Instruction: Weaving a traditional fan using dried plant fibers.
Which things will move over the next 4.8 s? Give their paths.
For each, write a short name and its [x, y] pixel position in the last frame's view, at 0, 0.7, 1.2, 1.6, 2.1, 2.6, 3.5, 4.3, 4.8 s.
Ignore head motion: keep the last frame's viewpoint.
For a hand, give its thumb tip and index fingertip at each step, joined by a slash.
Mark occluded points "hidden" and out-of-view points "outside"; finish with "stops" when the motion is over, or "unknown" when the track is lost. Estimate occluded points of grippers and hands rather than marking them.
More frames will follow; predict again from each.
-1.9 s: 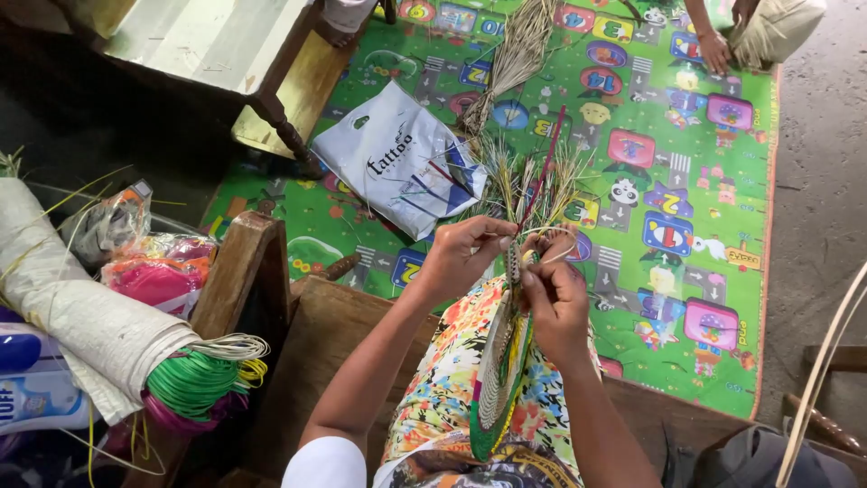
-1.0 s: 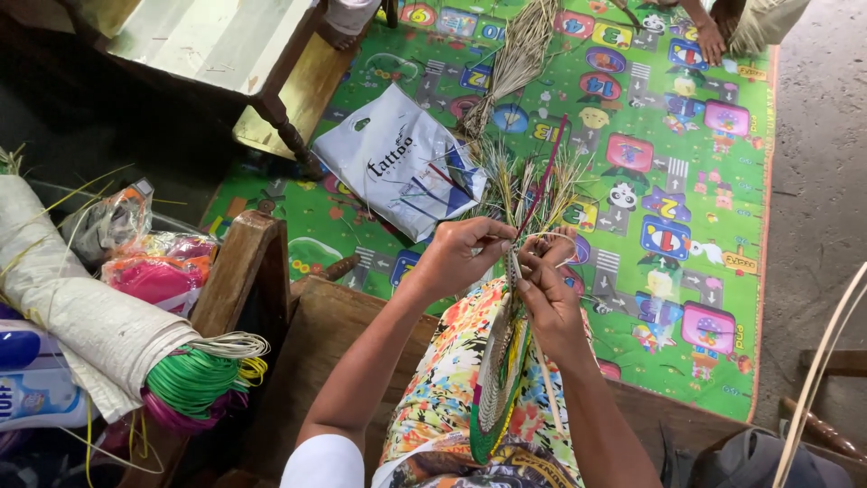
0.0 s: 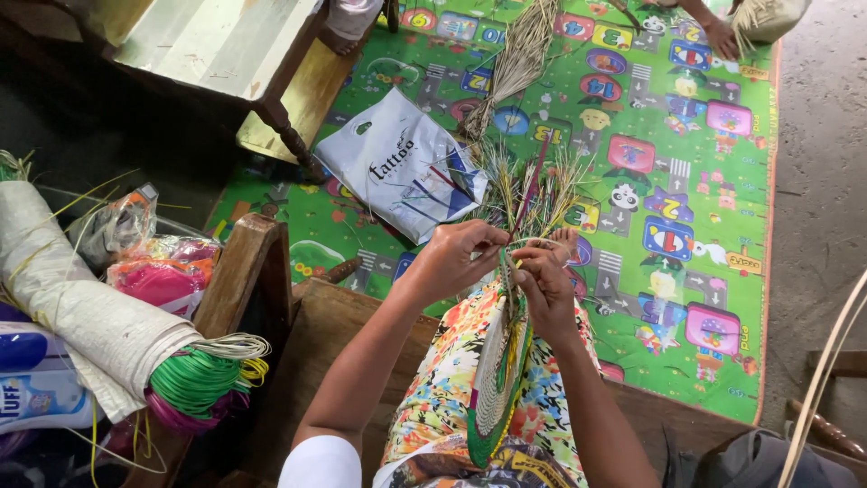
left hand: [496, 251]/[502, 242] [494, 248]/[497, 240] [502, 238]/[499, 232] [497, 287]/[508, 291] [508, 280]/[499, 272] [484, 243]/[491, 249] [522, 250]/[517, 246] [297, 210]/[290, 219] [493, 218]/[512, 202]
right hand: [518, 267]/[522, 283] [512, 270]/[516, 285] [514, 270]/[525, 291] [520, 267]/[515, 265] [517, 272]/[515, 266] [517, 277]/[514, 274] [517, 271]/[521, 294] [523, 269]/[522, 267] [522, 269]/[522, 269]

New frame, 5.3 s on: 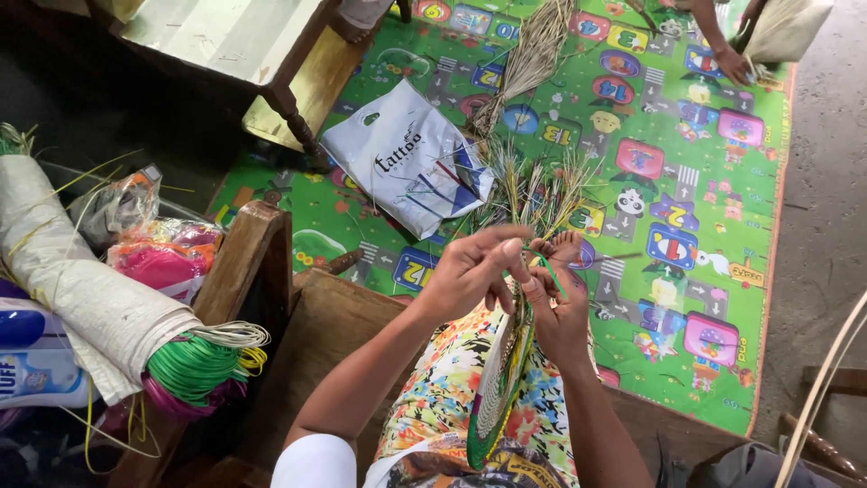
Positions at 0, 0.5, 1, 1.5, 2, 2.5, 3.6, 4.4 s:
left hand: [518, 243]/[536, 232] [549, 261]/[544, 287] [538, 293]/[535, 299] [517, 241]/[508, 239] [513, 233]/[501, 238] [516, 238]/[504, 244] [524, 249]/[521, 236] [506, 236]/[505, 240]
right hand: [527, 275]/[524, 275] [534, 279]/[522, 284] [528, 275]/[521, 279] [523, 275]/[520, 286] [529, 275]/[530, 301] [526, 284]/[524, 292] [524, 318]/[530, 326] [531, 279]/[526, 289]

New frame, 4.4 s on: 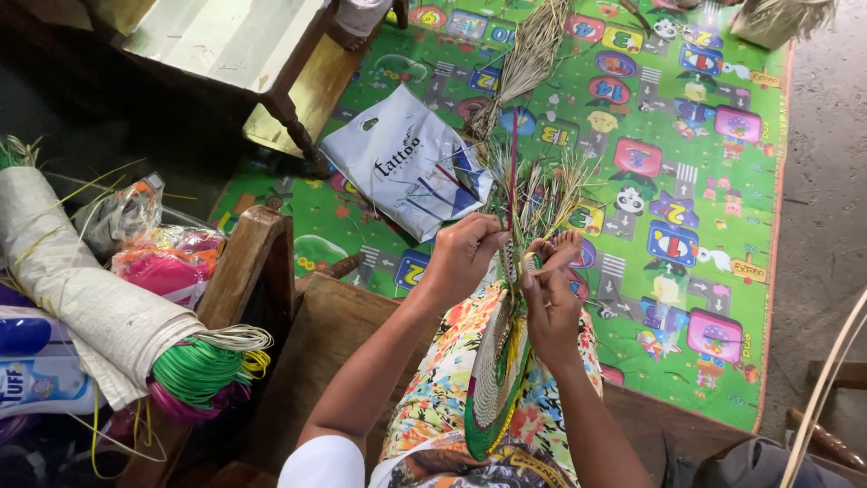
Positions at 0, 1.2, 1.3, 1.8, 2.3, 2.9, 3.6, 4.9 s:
left hand: [503, 234]/[503, 238] [502, 235]/[497, 240] [503, 235]/[500, 238] [463, 239]/[477, 267] [514, 283]/[511, 285] [503, 257]/[498, 252] [496, 240]/[488, 243] [510, 251]/[499, 256]
right hand: [530, 276]/[525, 287] [516, 268]/[521, 282] [515, 269]/[520, 286] [510, 270]/[514, 279] [511, 261]/[514, 277] [507, 266]/[515, 284] stops

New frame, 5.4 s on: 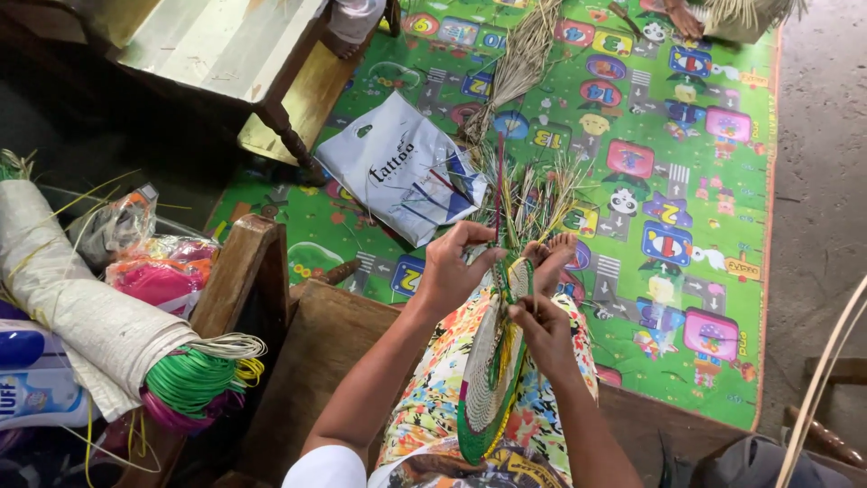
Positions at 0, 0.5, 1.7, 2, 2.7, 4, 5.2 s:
woven fiber fan with green rim: [492, 369] [497, 351] [509, 350] [506, 352] [508, 332] [510, 369] [507, 366]
pale dried fiber strip: hidden [629, 351] [564, 278] [557, 268] hidden [545, 275] [559, 259]
left hand: [503, 251]/[490, 237] [510, 234]/[508, 224] [520, 248]/[534, 229] [533, 242]/[535, 233] [519, 226]/[524, 222] [522, 271]/[519, 265] [531, 270]/[527, 264]
right hand: [509, 307]/[512, 318] [626, 361]/[630, 355] [543, 238]/[546, 242] [546, 230]/[541, 231] [767, 294]/[818, 288] [539, 268]/[536, 270] [540, 264]/[534, 257]

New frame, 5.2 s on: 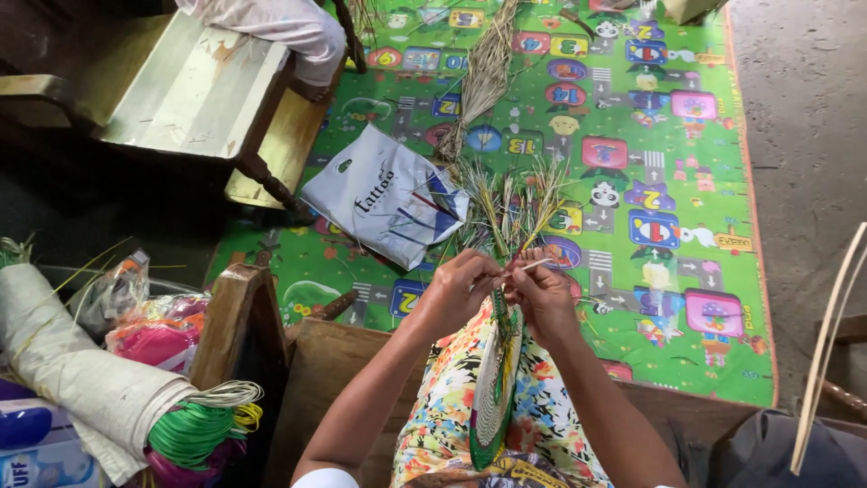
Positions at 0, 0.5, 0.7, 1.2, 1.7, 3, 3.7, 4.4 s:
pale dried fiber strip: [532, 264] [505, 191] [480, 187] [472, 291] [449, 298] [536, 331] [583, 221] [495, 238]
left hand: [501, 280]/[496, 275] [493, 270]/[499, 285] [474, 273]/[482, 284] [479, 278]/[477, 272] [479, 272]/[477, 267] [470, 276]/[468, 269] [458, 278]/[463, 288] [476, 278]/[475, 283]
right hand: [515, 272]/[509, 266] [474, 219]/[478, 219] [459, 228]/[463, 225] [467, 299]/[489, 289] [462, 297]/[468, 287] [461, 293]/[457, 294] [601, 143]/[599, 160] [478, 218]/[478, 222]

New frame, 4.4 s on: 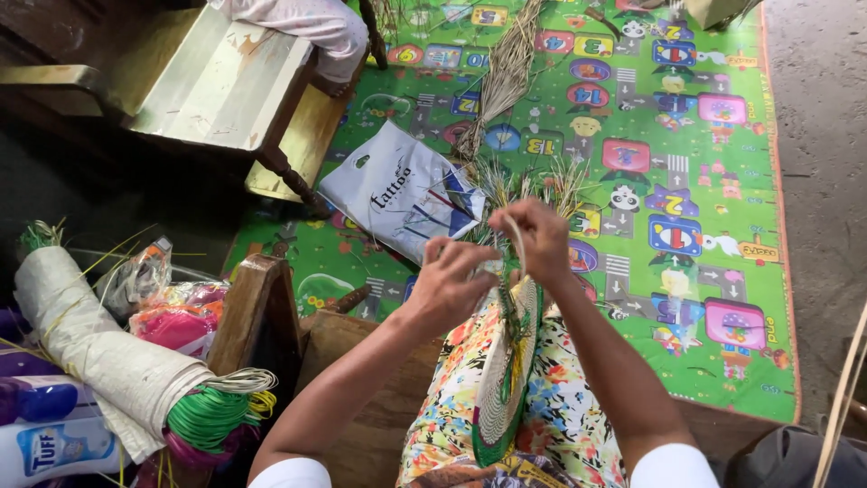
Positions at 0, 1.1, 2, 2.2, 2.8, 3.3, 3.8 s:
pale dried fiber strip: [516, 237] [544, 226] [482, 239] [485, 227] [550, 206] [497, 284] [500, 259]
left hand: [496, 277]/[494, 282] [482, 271]/[478, 279] [483, 274]/[481, 271] [485, 273]/[482, 275] [473, 271]/[469, 264] [489, 268]/[484, 260] [476, 268]/[471, 266]
right hand: [500, 217]/[499, 220] [514, 191]/[523, 208] [480, 223]/[480, 221] [485, 195]/[485, 197] [564, 149]/[564, 161] [488, 260]/[484, 263] [496, 247]/[524, 255]

